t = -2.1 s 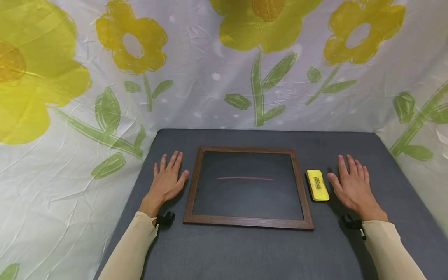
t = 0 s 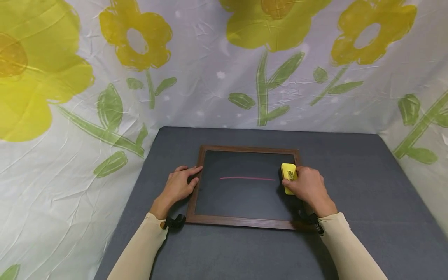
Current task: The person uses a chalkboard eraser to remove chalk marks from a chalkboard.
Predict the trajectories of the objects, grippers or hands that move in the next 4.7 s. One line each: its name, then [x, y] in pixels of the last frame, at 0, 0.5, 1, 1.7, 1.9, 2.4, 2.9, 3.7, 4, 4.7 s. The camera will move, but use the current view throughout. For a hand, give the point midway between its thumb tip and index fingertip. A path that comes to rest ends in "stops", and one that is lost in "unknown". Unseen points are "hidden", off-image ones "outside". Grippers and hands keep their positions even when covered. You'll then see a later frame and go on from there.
yellow chalkboard eraser: [290, 179] [288, 179] [287, 180] [279, 179] [271, 179] [247, 178] [227, 177] [217, 176] stops
right hand: [285, 180] [283, 182] [282, 182] [272, 181] [265, 181] [240, 180] [220, 178] [209, 176] stops

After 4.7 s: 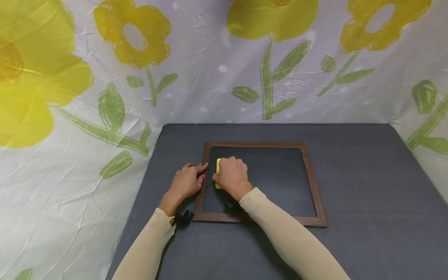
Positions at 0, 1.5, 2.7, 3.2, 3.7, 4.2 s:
yellow chalkboard eraser: [223, 173] [246, 174] [289, 175] [294, 176] stops
right hand: [215, 173] [241, 175] [284, 177] stops

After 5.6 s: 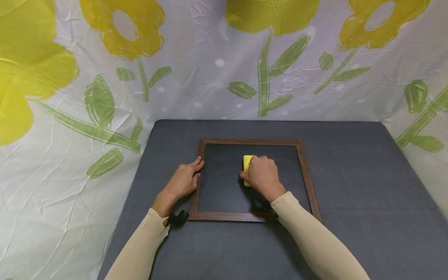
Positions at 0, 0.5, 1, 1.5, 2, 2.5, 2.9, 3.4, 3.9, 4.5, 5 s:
yellow chalkboard eraser: [251, 171] [231, 170] [217, 171] [217, 171] [217, 172] [227, 172] [240, 172] [257, 171] [276, 171] [290, 173] [290, 173]
right hand: [243, 173] [224, 172] [211, 172] [210, 173] [211, 172] [220, 173] [233, 172] [251, 172] [270, 172] [285, 175] [284, 175]

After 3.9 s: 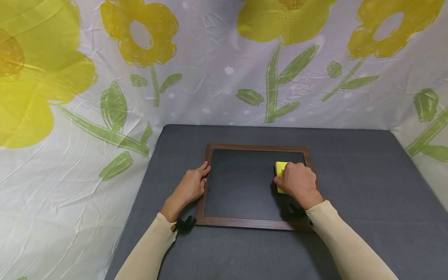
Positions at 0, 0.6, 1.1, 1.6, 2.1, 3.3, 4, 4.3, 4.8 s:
yellow chalkboard eraser: [283, 177] [298, 179] [297, 179] [296, 179] [286, 178] [240, 178] [226, 178] stops
right hand: [278, 178] [293, 181] [291, 182] [290, 181] [279, 178] [233, 178] [219, 178] stops

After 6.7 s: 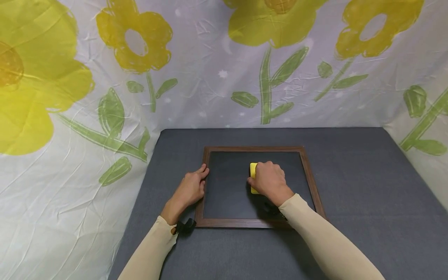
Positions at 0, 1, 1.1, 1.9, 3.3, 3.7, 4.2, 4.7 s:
yellow chalkboard eraser: [258, 178] [286, 178] [288, 178] [294, 178] [264, 177] [251, 176] [232, 177] [219, 178]
right hand: [250, 178] [280, 179] [282, 179] [287, 180] [257, 177] [245, 177] [224, 178] [212, 178]

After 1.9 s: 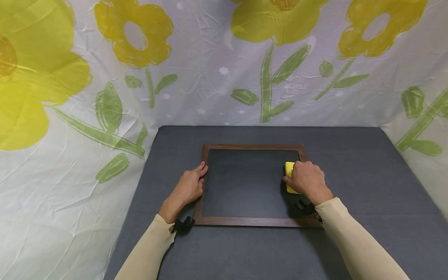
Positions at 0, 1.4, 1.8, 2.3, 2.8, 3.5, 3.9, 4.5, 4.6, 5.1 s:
yellow chalkboard eraser: [293, 177] [263, 175] [251, 175] [231, 176] [218, 176] [215, 177] [215, 176] [225, 176] [227, 176] [240, 175]
right hand: [287, 179] [256, 176] [244, 176] [223, 176] [211, 176] [207, 176] [207, 176] [217, 176] [219, 176] [232, 175]

